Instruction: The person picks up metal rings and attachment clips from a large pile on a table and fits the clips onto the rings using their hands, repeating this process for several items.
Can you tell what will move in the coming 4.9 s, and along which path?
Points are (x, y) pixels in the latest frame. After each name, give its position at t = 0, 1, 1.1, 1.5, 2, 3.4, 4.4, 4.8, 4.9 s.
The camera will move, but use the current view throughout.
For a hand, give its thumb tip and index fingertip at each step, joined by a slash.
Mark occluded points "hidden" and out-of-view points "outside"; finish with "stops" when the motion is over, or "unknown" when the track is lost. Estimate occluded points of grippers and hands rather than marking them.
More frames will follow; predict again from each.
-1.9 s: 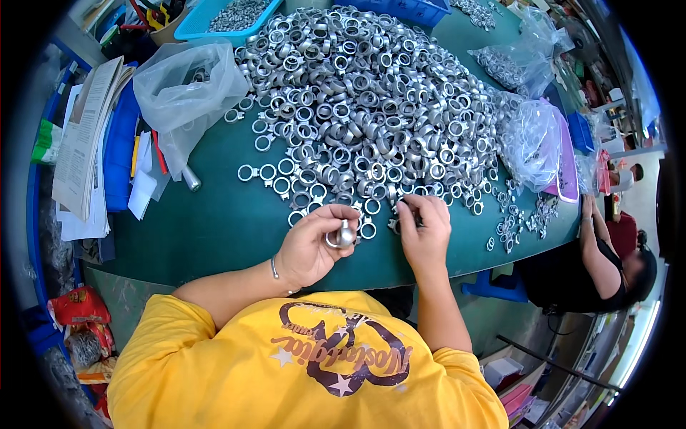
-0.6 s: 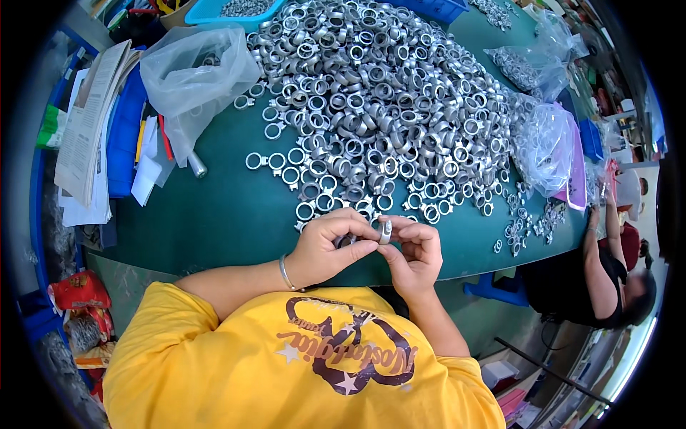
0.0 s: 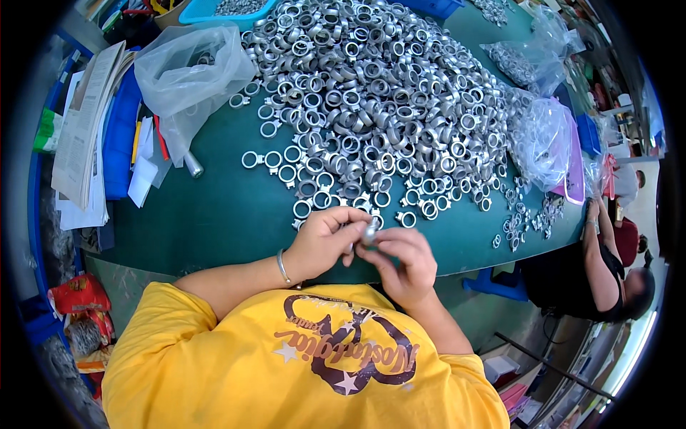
silver metal ring with tab: (371, 230) (378, 227) (381, 230) (381, 231) (388, 229) (376, 206) (370, 241) (380, 240) (359, 249)
left hand: (365, 229)/(371, 225) (371, 244)/(371, 235) (372, 247)/(373, 238) (372, 249)/(371, 235) (366, 232)/(371, 225) (332, 200)/(334, 199) (362, 253)/(363, 247) (360, 236)/(366, 237) (356, 224)/(368, 234)
right hand: (369, 251)/(383, 244) (385, 236)/(387, 219) (383, 240)/(384, 220) (378, 243)/(383, 220) (387, 241)/(399, 229) (378, 214)/(390, 207) (385, 234)/(373, 224) (379, 253)/(390, 233) (379, 249)/(388, 236)

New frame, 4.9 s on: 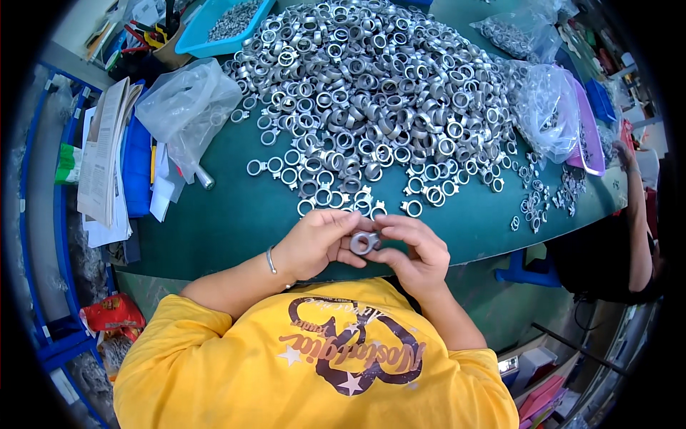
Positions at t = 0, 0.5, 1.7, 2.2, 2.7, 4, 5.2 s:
silver metal ring with tab: (363, 242) (341, 219) (334, 218) (330, 218) (358, 233) (367, 236) (366, 227)
silver metal ring with tab: (378, 213) (386, 218) (484, 159) hidden hidden hidden hidden
silver metal ring with tab: (413, 208) (413, 208) (413, 208) (413, 208) (410, 222) (397, 235) (397, 222)
left hand: (357, 217)/(373, 227) (358, 224)/(358, 222) (357, 228)/(356, 220) (351, 227)/(349, 218) (377, 244)/(378, 234) (391, 245)/(391, 238) (394, 234)/(396, 231)
right hand: (384, 240)/(390, 226) (392, 215)/(396, 215) (480, 162)/(495, 150) (433, 198)/(436, 191) (416, 218)/(420, 216) (407, 228)/(398, 216) (404, 233)/(411, 225)

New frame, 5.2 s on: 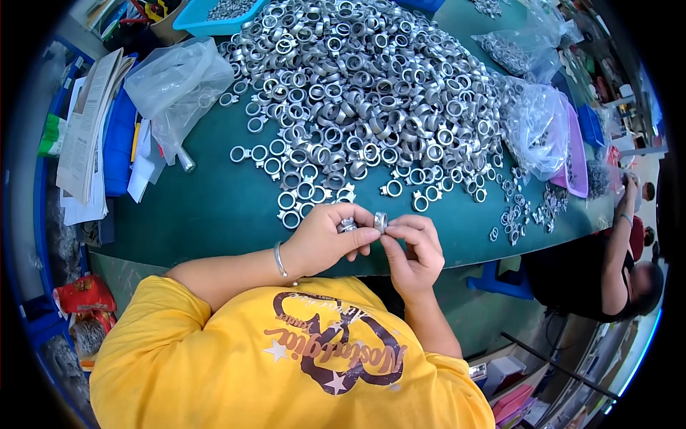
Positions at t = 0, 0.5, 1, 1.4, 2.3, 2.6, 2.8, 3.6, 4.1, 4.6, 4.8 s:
silver metal ring with tab: (346, 225) (349, 239) (344, 250) (341, 239) (338, 237) (339, 238) (338, 239) (319, 236) (333, 219) stops
silver metal ring with tab: (379, 222) (382, 237) (359, 241) (355, 223) (358, 222) (363, 221) (365, 222) (332, 223) hidden hidden hidden
silver metal ring with tab: (393, 188) (393, 188) (393, 188) (386, 205) (385, 204) (385, 204) (385, 204) (385, 204) (368, 221) (369, 228) (374, 223)
left hand: (375, 234)/(376, 231) (372, 244)/(375, 234) (363, 222)/(375, 224) (348, 199)/(367, 206) (346, 205)/(353, 208) (347, 209)/(356, 208) (349, 211)/(355, 210) (332, 193)/(346, 208) (360, 226)/(361, 223) (362, 236)/(360, 232) (359, 233)/(359, 227)
right hand: (385, 233)/(392, 226) (391, 235)/(391, 222) (397, 208)/(398, 200) (389, 213)/(392, 208) (365, 236)/(370, 225) (372, 232)/(371, 223) (371, 232)/(370, 221) (396, 215)/(396, 207) (365, 235)/(372, 228) (382, 221)/(376, 207) (381, 231)/(383, 209)

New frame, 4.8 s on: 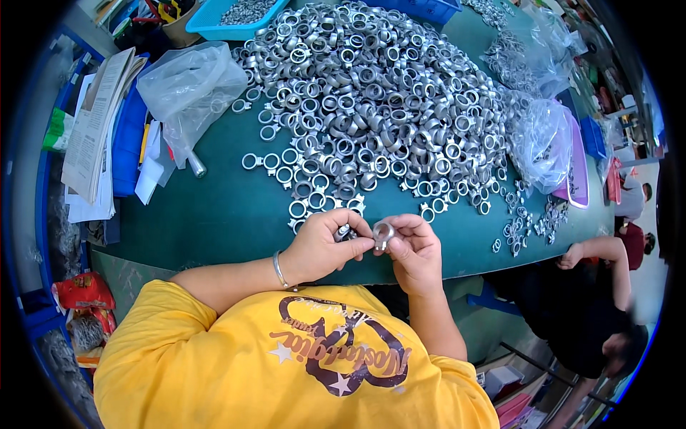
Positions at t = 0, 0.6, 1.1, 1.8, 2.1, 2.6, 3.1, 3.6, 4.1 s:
silver metal ring with tab: (343, 232) (315, 248) hidden hidden hidden hidden hidden hidden hidden
silver metal ring with tab: (383, 234) (334, 236) hidden hidden hidden hidden hidden hidden hidden
silver metal ring with tab: hidden hidden (366, 225) (363, 233) (365, 236) (345, 240) (331, 221) hidden hidden
left hand: (367, 243)/(367, 237) (335, 212)/(345, 216) (186, 45)/(183, 42) (358, 249)/(356, 236) (356, 247)/(357, 239) (343, 223)/(357, 222) (331, 219)/(332, 212) (327, 228)/(332, 216) (325, 239)/(334, 232)
right hand: (389, 241)/(391, 220) (362, 217)/(374, 213) (370, 223)/(367, 216) (369, 229)/(370, 219) (370, 236)/(364, 221) (362, 241)/(368, 229) (368, 210)/(373, 203) (353, 223)/(357, 210) (362, 223)/(370, 213)

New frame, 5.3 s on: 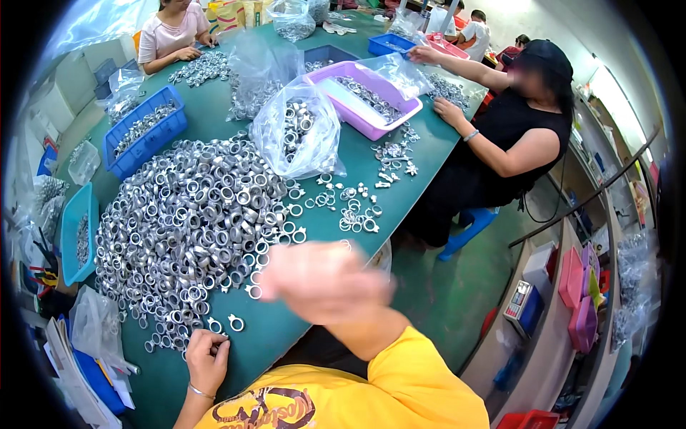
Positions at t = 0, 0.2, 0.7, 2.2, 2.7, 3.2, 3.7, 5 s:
left hand: (225, 344)/(221, 342) (225, 342)/(221, 341) (226, 341)/(222, 342) (225, 341)/(221, 341) (226, 341)/(221, 341) (217, 340)/(214, 338) (210, 352)/(173, 324) (197, 349)/(186, 339)
right hand: (304, 316)/(311, 321) (564, 389)/(551, 394) (567, 418)/(559, 423) (236, 326)/(233, 320) (236, 336)/(230, 325) (237, 345)/(220, 329) (224, 361)/(206, 335) (222, 350)/(202, 329)

